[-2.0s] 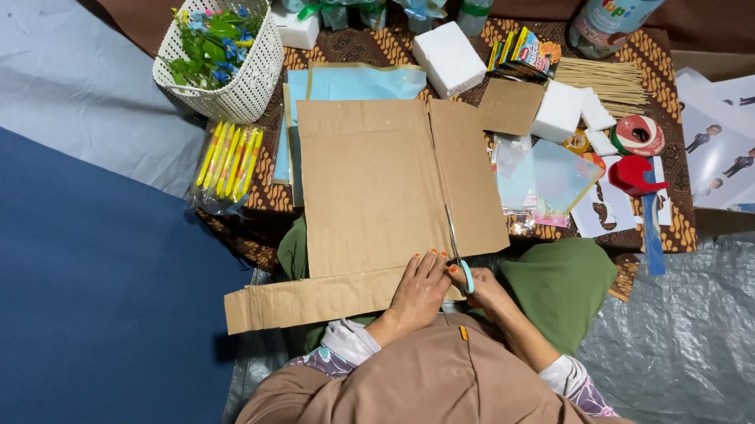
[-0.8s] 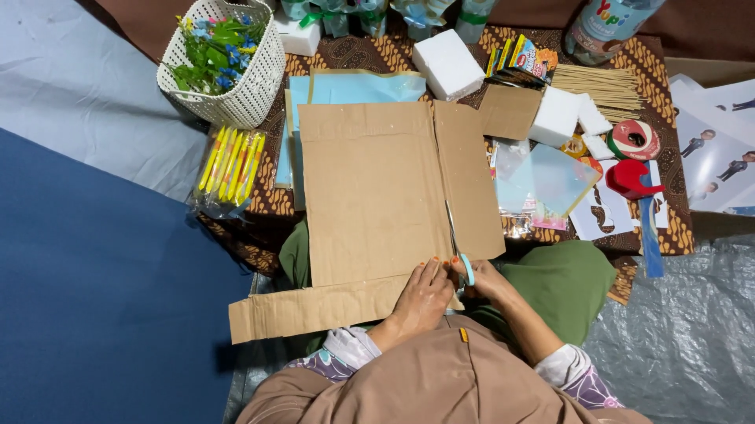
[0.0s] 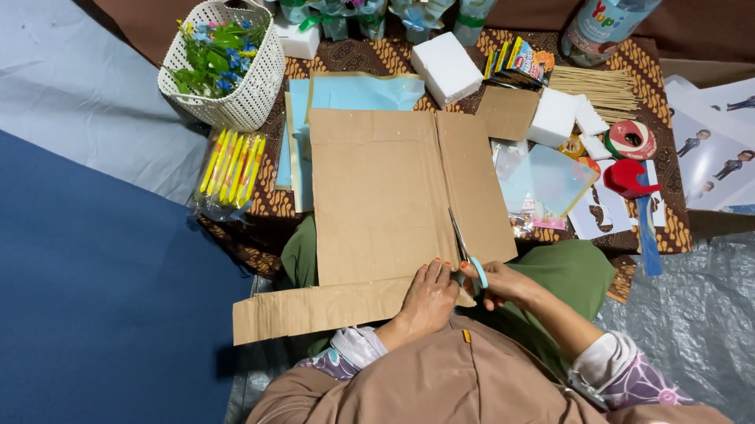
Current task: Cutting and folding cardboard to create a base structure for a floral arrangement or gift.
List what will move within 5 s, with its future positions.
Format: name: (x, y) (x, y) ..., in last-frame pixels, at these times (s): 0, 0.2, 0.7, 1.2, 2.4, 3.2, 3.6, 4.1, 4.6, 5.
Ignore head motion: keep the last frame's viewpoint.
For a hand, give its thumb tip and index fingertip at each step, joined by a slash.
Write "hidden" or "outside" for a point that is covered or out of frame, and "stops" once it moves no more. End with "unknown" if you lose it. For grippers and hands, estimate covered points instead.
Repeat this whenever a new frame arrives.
large brown cardboard sheet: (380, 217) (381, 217) (373, 211) (392, 185) (358, 220) stops
scissors with light blue handles: (465, 253) (466, 243) (458, 242) (466, 241) (456, 251) (458, 244) (459, 243) (459, 239) (456, 233) (454, 231)
rectangular cardboard flap: (477, 188) (476, 186) (473, 169) (501, 167) (452, 167) (464, 162) stops
left hand: (451, 292)/(450, 284) (452, 291)/(451, 282) (462, 312)/(464, 286) (358, 195)/(311, 172) (327, 249)/(322, 248) (335, 251)/(331, 247) stops
right hand: (463, 266)/(473, 291) (462, 254)/(474, 284) (452, 257)/(460, 276) (458, 256)/(466, 273) (447, 271)/(459, 288) (451, 263)/(457, 277) (451, 263)/(461, 278) (448, 261)/(461, 276) (443, 254)/(456, 268) (442, 254)/(455, 263)

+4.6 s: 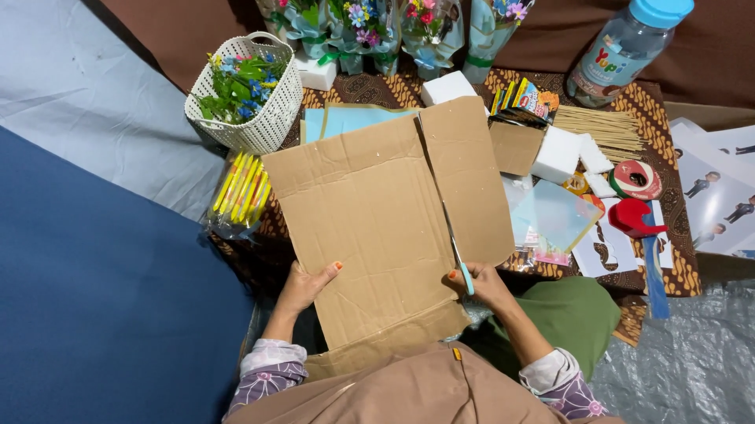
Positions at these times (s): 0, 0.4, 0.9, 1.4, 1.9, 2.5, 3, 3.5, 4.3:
large brown cardboard sheet: (367, 238) (366, 238) (369, 238) (372, 238) (371, 238) (374, 236) (373, 232) (378, 225) (386, 217)
scissors with light blue handles: (457, 253) (455, 251) (458, 248) (458, 246) (457, 242) (459, 237) (460, 237) (462, 227) (464, 214)
rectangular cardboard flap: (467, 183) (464, 183) (475, 181) (473, 183) (472, 181) (475, 177) (471, 174) (474, 168) (480, 163)
left hand: (339, 269)/(334, 261) (340, 270)/(336, 263) (340, 266)/(336, 262) (343, 269)/(339, 265) (343, 268)/(339, 264) (345, 266)/(341, 265) (342, 262)/(337, 260) (346, 256)/(341, 252) (354, 241)/(348, 241)
right hand: (444, 273)/(456, 287) (443, 273)/(455, 283) (441, 268)/(455, 281) (447, 265)/(456, 276) (444, 261)/(460, 274) (445, 255)/(460, 270) (449, 253)/(458, 266) (448, 247)/(460, 263) (448, 232)/(459, 251)

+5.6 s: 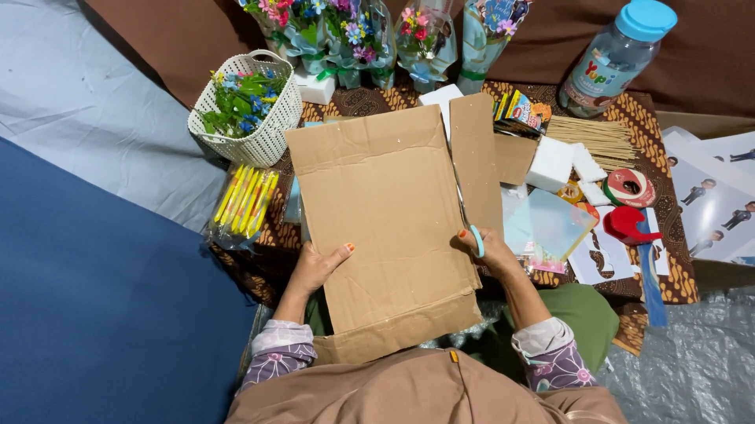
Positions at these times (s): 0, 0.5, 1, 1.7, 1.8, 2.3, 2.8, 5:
large brown cardboard sheet: (386, 227) (387, 231) (389, 230) (391, 230) (391, 231) (388, 236) (373, 231) outside
scissors with light blue handles: (465, 217) (467, 216) (470, 217) (467, 210) (467, 210) (462, 210) (461, 210) (428, 215)
rectangular cardboard flap: (477, 168) (476, 172) (481, 169) (485, 164) (484, 165) (477, 170) (487, 199) (487, 199)
left hand: (353, 250)/(347, 250) (354, 244)/(347, 246) (358, 249)/(351, 249) (361, 258)/(355, 261) (362, 259)/(355, 261) (360, 255)/(354, 260) (346, 254)/(340, 253) (445, 329)/(439, 329)
right hand: (454, 230)/(468, 250) (458, 232)/(475, 251) (459, 235)/(473, 253) (458, 223)/(470, 246) (459, 226)/(470, 247) (453, 226)/(469, 245) (456, 224)/(466, 242) outside

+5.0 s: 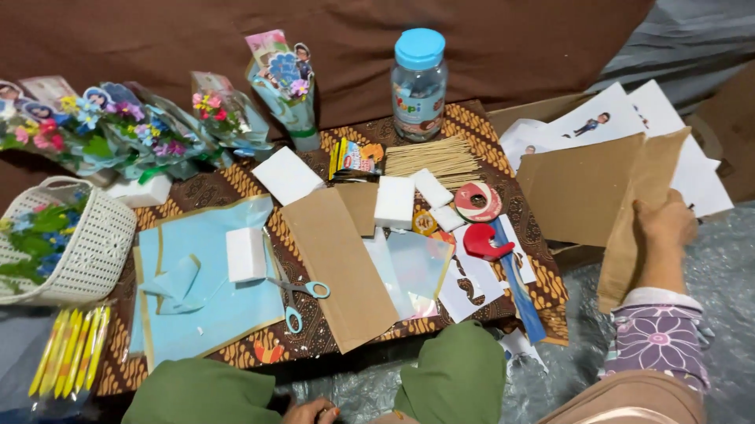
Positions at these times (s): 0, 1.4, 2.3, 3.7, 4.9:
large brown cardboard sheet: (596, 194) (506, 243) stops
scissors with light blue handles: (289, 292) (257, 325) hidden (191, 367) (285, 306)
rectangular cardboard flap: (339, 269) (292, 261) (264, 274) outside outside
left hand: (333, 413)/(330, 413) (253, 381)/(247, 352) (177, 358)/(222, 358) outside (164, 379)/(159, 376)
right hand: (639, 204)/(668, 197) (343, 277)/(340, 268) (305, 273)/(309, 262) (193, 421)/(179, 420) (297, 335)/(314, 303)

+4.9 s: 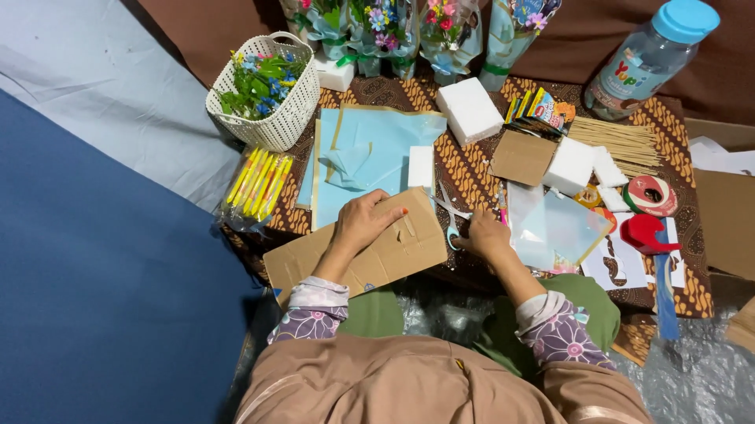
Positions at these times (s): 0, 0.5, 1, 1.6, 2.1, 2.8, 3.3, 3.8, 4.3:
scissors with light blue handles: (452, 213) (467, 234) (478, 239) (484, 265) (480, 259) stops
rectangular cardboard flap: (357, 250) (356, 251) (375, 236) (372, 232) (374, 230) (377, 233) stops
left hand: (403, 212)/(389, 211) (396, 208)/(377, 212) (423, 189)/(401, 192) (427, 183)/(416, 180) (428, 181)/(417, 178) (433, 188)/(424, 186) (436, 194)/(425, 190) (440, 198)/(429, 192) (445, 201)/(434, 193)
right hand: (457, 241)/(478, 220) (474, 261)/(496, 242) (492, 248)/(503, 255) (485, 289)/(482, 286) (481, 280)/(478, 284) (477, 280)/(480, 290) stops

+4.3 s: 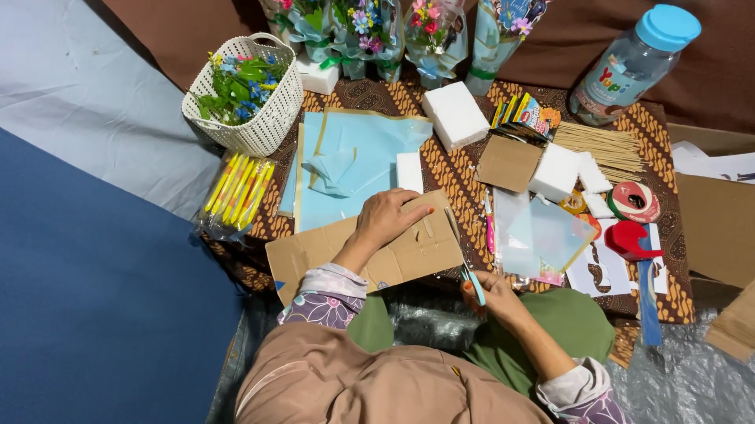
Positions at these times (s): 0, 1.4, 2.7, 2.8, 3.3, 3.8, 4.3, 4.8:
scissors with light blue handles: (467, 266) (470, 250) (492, 218) (489, 218) (487, 214) (487, 217) (481, 212) (476, 207)
rectangular cardboard flap: (367, 246) (375, 250) (369, 254) (360, 254) (325, 266) (372, 266) (398, 233) (409, 221)
left hand: (430, 209)/(419, 201) (444, 218)/(434, 207) (423, 208)/(430, 205) (408, 203)/(418, 194) (338, 206)/(346, 199) (411, 205)/(422, 195) (315, 223)/(318, 216) (333, 234)/(332, 222)
right hand: (462, 284)/(465, 295) (467, 269)/(468, 282) (483, 241)/(482, 249) (486, 239)/(491, 241) (498, 240)/(509, 231) (429, 248)/(421, 238) (480, 222)/(480, 230) (502, 207)/(488, 233)

